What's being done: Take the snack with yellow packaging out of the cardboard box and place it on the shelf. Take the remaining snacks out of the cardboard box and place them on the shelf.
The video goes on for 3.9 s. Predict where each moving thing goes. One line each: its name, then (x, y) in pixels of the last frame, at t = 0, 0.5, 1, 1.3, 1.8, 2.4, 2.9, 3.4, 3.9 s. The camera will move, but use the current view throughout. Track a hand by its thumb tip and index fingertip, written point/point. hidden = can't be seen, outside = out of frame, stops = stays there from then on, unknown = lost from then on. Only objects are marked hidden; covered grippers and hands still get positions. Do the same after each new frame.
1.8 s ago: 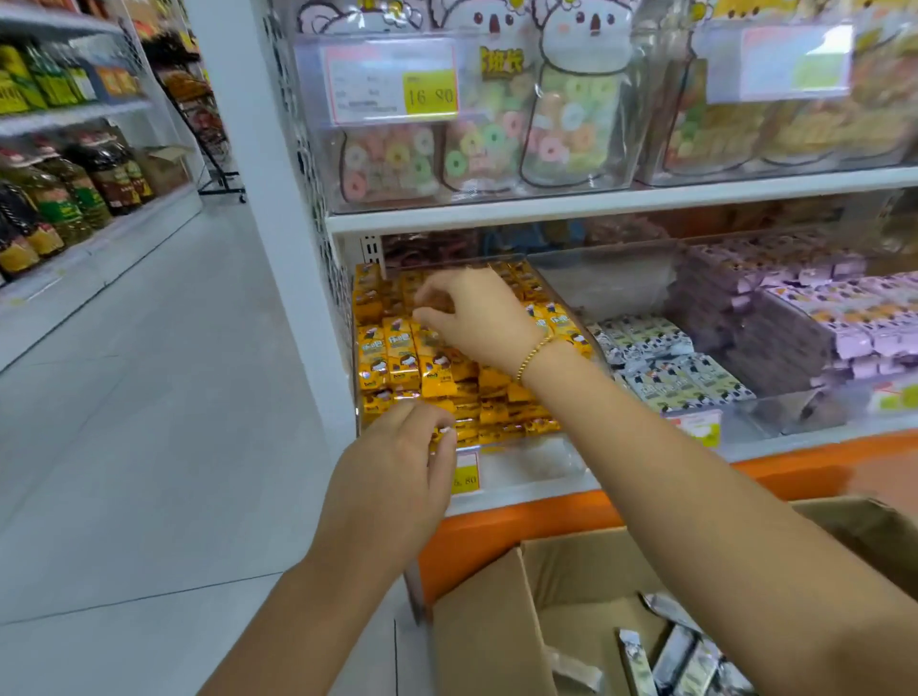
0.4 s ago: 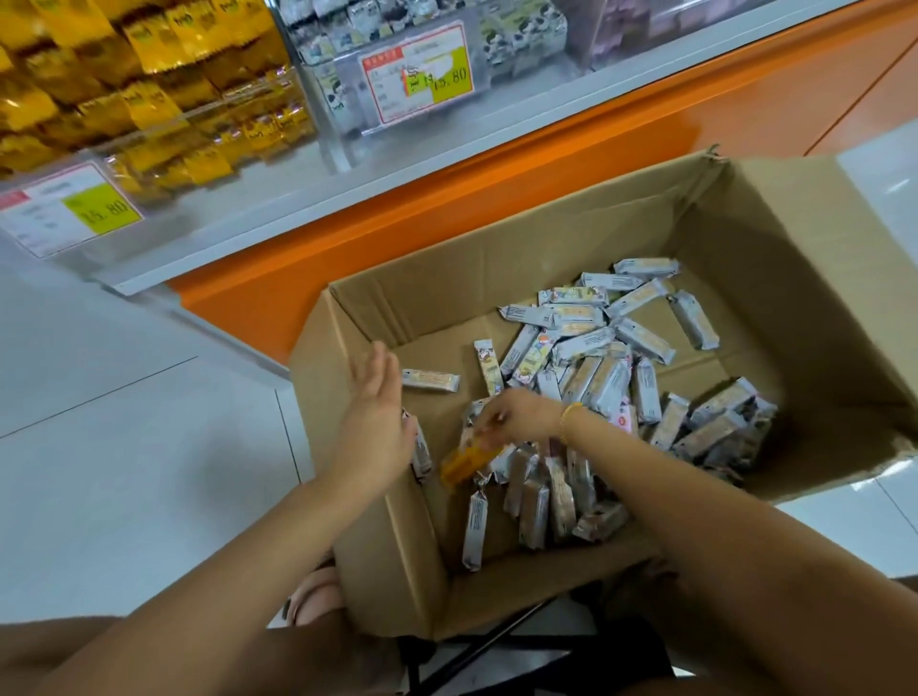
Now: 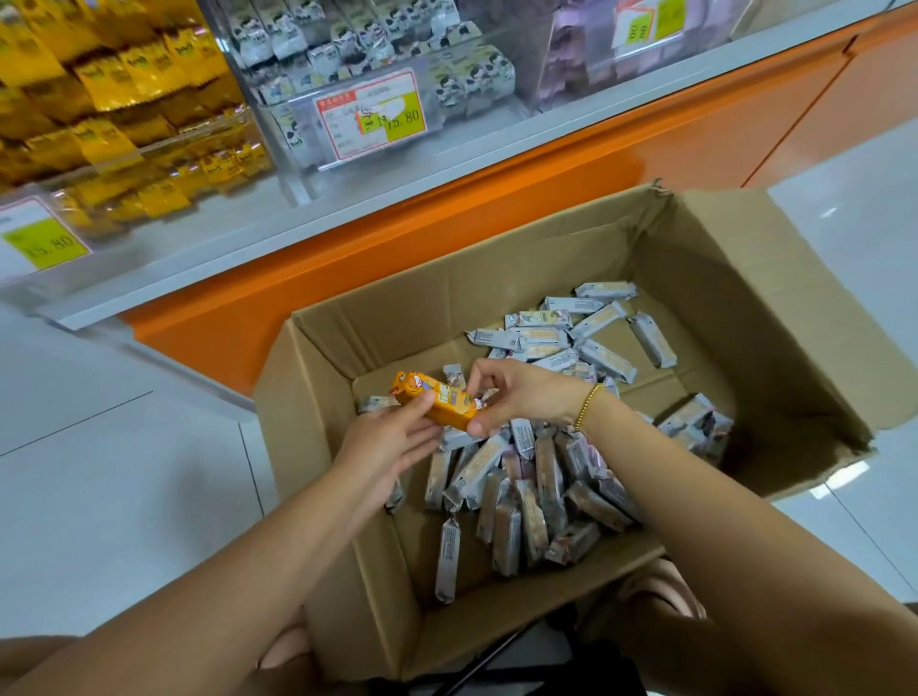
yellow snack packet: (435, 399) (436, 395) (351, 229) outside outside outside outside outside outside
silver-white snack packet: hidden hidden (455, 160) outside outside outside outside outside outside
left hand: (437, 394)/(433, 403) (428, 379)/(442, 384) (356, 260)/(382, 231) outside outside outside outside outside outside
right hand: (472, 431)/(474, 401) (557, 466)/(583, 471) (430, 191)/(432, 182) outside outside outside outside outside/(340, 14) outside/(325, 9)

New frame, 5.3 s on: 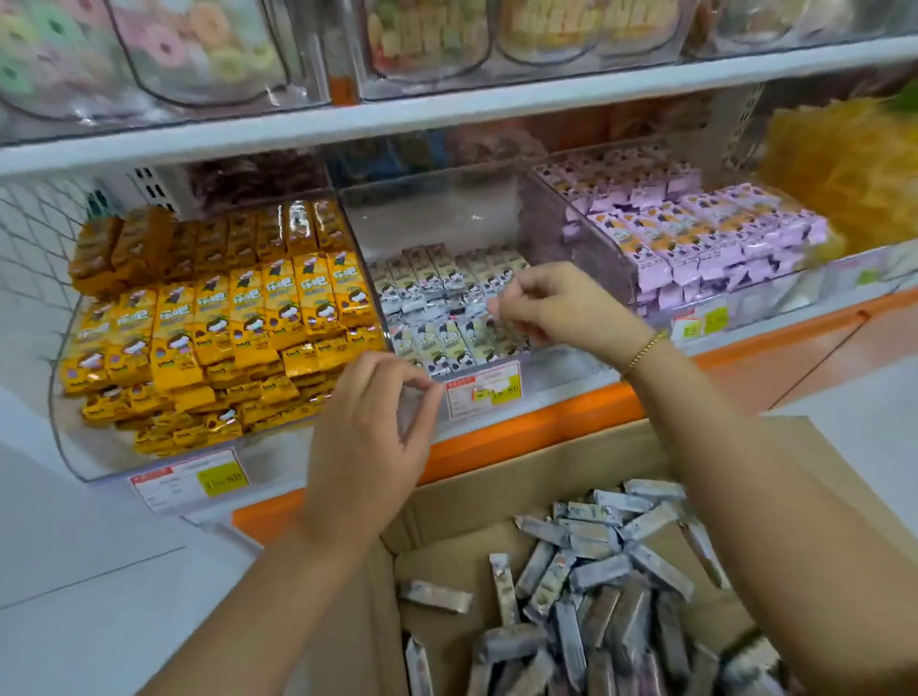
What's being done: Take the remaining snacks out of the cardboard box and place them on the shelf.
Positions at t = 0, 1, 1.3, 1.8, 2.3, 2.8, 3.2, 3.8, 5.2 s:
pair of silver-white snack packets: hidden hidden hidden (570, 647) (563, 620) (518, 513) (470, 343) (472, 249) hidden
left hand: (440, 382)/(429, 385) (425, 643)/(358, 604) (441, 664)/(367, 629) (563, 618)/(539, 632) (535, 645)/(522, 619) (558, 543)/(531, 515) (516, 402)/(498, 367) (466, 400)/(440, 330) outside
right hand: (488, 304)/(514, 324) (587, 587)/(556, 550) (574, 603)/(545, 581) (619, 674)/(587, 642) (644, 623)/(570, 601) (541, 505)/(535, 404) (463, 378)/(479, 316) (471, 248)/(487, 245) (510, 673)/(507, 642)

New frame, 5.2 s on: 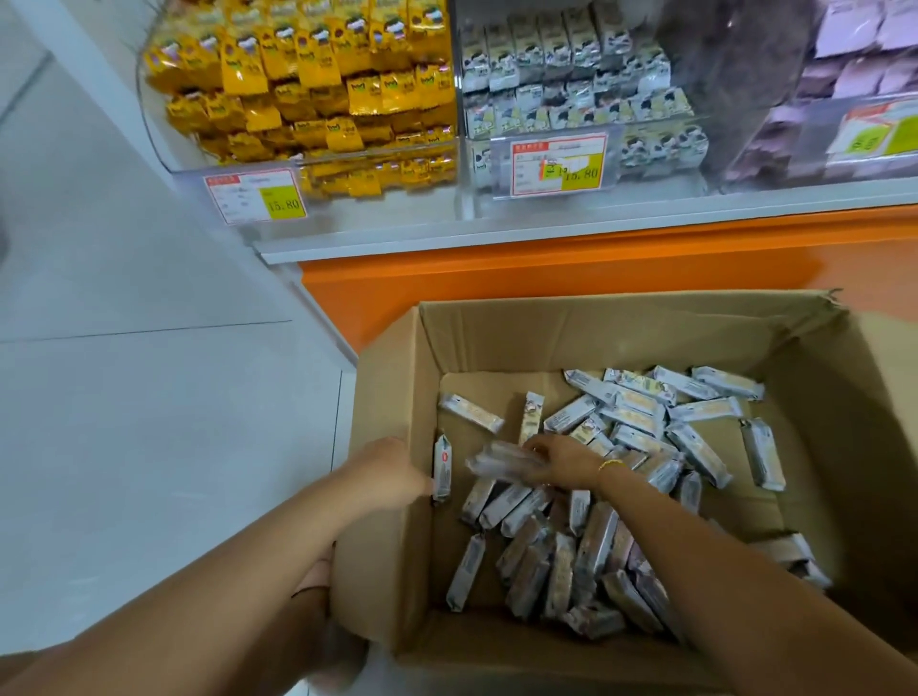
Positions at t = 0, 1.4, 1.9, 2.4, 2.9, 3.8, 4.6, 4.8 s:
pair of silver-white snack packets: (508, 462) (555, 30) outside (659, 8) (652, 7) hidden hidden hidden
left hand: (438, 480)/(420, 479) (512, 150)/(495, 37) (506, 143)/(501, 42) (509, 142)/(447, 10) (517, 149)/(446, 16) (447, 451)/(437, 405) (441, 464)/(411, 404) (449, 472)/(419, 423)
right hand: (518, 476)/(523, 457) (505, 89)/(497, 74) (617, 22)/outside (639, 39)/(663, 33) (619, 41)/(658, 24) (647, 431)/(631, 415) (638, 514)/(623, 472) (632, 524)/(639, 489)

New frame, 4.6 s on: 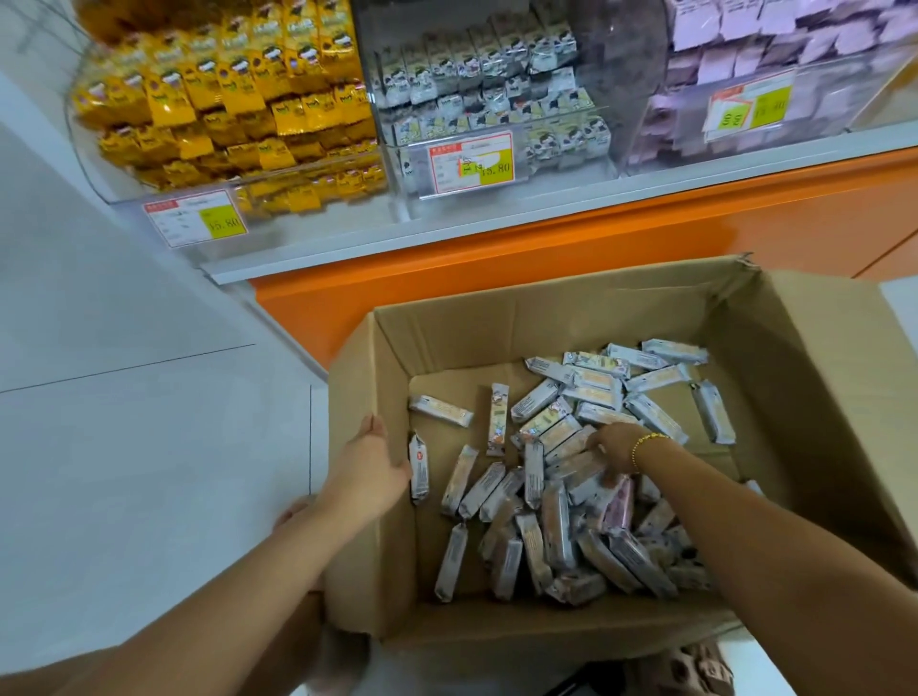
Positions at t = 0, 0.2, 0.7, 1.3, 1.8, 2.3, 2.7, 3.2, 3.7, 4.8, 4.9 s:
pair of silver-white snack packets: (581, 472) (582, 476) (443, 335) (387, 243) (385, 136) (423, 43) (412, 117) stops
pair of silver-white snack packets: hidden hidden hidden hidden hidden hidden hidden hidden hidden (548, 390) (526, 358)
left hand: (407, 453)/(374, 401) (415, 459)/(384, 419) (443, 342)/(439, 288) (383, 223)/(376, 217) (373, 121)/(341, 110) (451, 106)/(409, 33) (390, 160)/(375, 94) (421, 281)/(411, 228) (392, 457)/(370, 408) (469, 409)/(443, 337) (493, 379)/(471, 310)
right hand: (604, 481)/(588, 445) (598, 490)/(603, 459) (481, 321)/(428, 344) (392, 314)/(405, 192) (441, 164)/(516, 141) outside/(416, 30) (390, 132)/(422, 113) (497, 85)/(498, 119) (636, 482)/(621, 447) (563, 381)/(539, 392) (551, 337)/(513, 371)

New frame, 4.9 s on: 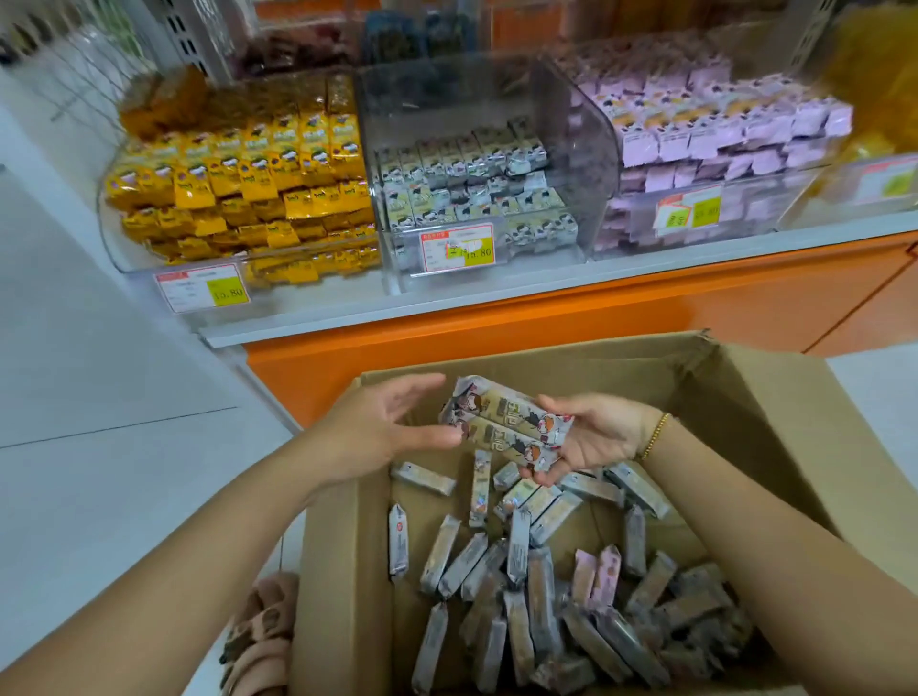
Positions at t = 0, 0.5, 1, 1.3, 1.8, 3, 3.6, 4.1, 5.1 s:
pair of silver-white snack packets: (506, 422) (392, 292) (454, 155) (470, 192) (457, 197) stops
pair of silver-white snack packets: hidden hidden hidden hidden hidden hidden (522, 402) (450, 401) (494, 186)
left hand: (475, 440)/(455, 376) (374, 290)/(368, 258) (409, 247)/(387, 174) (395, 250)/(383, 205) (391, 309)/(394, 291) (372, 526)/(347, 476) (492, 423)/(474, 365) (425, 377)/(439, 359) (445, 270)/(426, 214)
right hand: (529, 402)/(494, 435) (491, 262)/(425, 314) (444, 155)/(440, 174) (468, 198)/(493, 191) (489, 192)/(510, 209) (571, 521)/(537, 487) (554, 387)/(510, 404) (483, 384)/(438, 386) (493, 164)/(492, 193)

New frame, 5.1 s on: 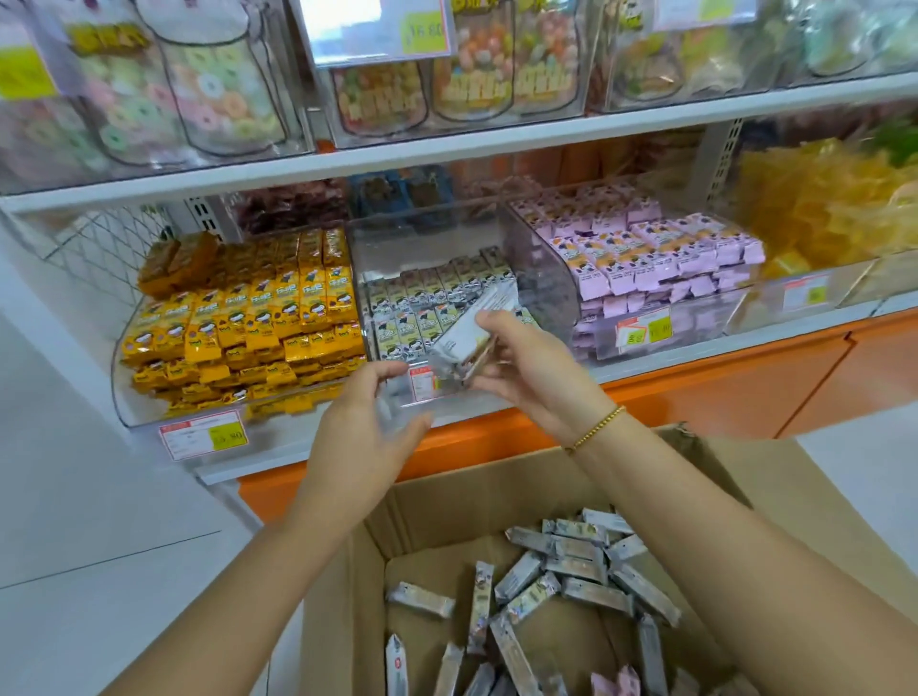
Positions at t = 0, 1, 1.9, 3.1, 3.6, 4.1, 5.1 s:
pair of silver-white snack packets: hidden hidden (518, 594) (442, 442) (446, 419) (451, 392) (500, 316)
left hand: (433, 411)/(414, 362) (414, 453)/(417, 423) (375, 610)/(350, 565) (428, 444)/(447, 428) (426, 415)/(448, 395) (444, 395)/(454, 376) (496, 331)/(496, 314)
right hand: (470, 319)/(471, 341) (490, 293)/(502, 311) (539, 595)/(515, 562) (473, 449)/(469, 450) (483, 419)/(486, 403) (473, 408)/(480, 360) (521, 295)/(520, 292)

